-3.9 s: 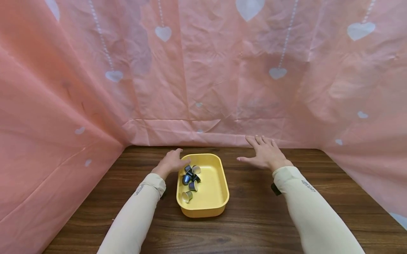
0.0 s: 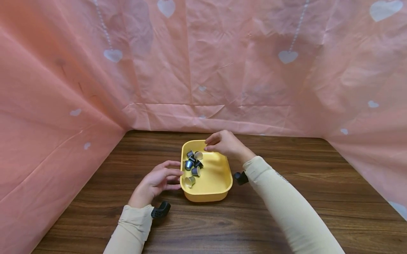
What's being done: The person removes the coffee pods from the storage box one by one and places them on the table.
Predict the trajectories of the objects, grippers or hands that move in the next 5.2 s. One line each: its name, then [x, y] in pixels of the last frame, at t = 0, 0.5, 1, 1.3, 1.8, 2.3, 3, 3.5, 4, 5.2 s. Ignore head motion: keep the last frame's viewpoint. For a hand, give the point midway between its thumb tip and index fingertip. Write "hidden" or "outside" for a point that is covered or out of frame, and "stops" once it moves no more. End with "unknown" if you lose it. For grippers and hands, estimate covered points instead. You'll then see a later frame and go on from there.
right hand: [209, 147] [203, 149] [200, 156] [201, 160] [200, 161] [200, 161] [201, 163] [200, 163] [198, 157] [198, 154]

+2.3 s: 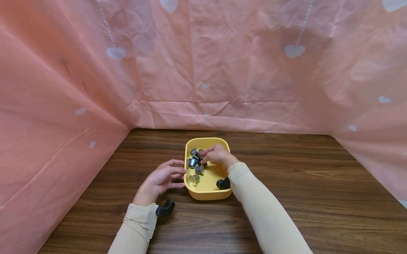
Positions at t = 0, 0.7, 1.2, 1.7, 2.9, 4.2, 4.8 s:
black coffee pod: [204, 164] hidden hidden hidden [200, 158] [200, 158] [200, 146]
right hand: [205, 159] [205, 161] [205, 161] [202, 155] [202, 152] [202, 152] [205, 142]

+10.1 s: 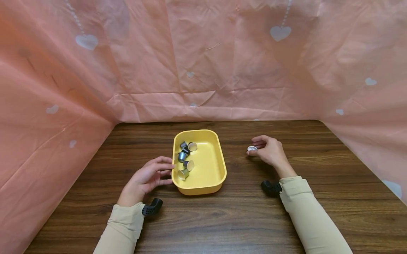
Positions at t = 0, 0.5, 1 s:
right hand: [254, 146] [264, 129] [261, 124]

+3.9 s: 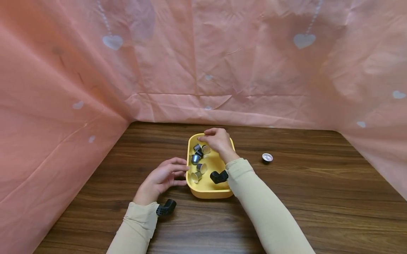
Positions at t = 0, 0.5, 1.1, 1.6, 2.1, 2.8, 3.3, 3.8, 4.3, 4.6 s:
purple-grey coffee pod: [205, 150] [205, 150] [205, 150] [204, 149] [204, 148] [202, 144] [200, 141] [199, 141] [202, 137] [209, 133]
right hand: [205, 136] [204, 140] [207, 146] [207, 147] [208, 147] [207, 144] [207, 137] [206, 137] [209, 134] [216, 130]

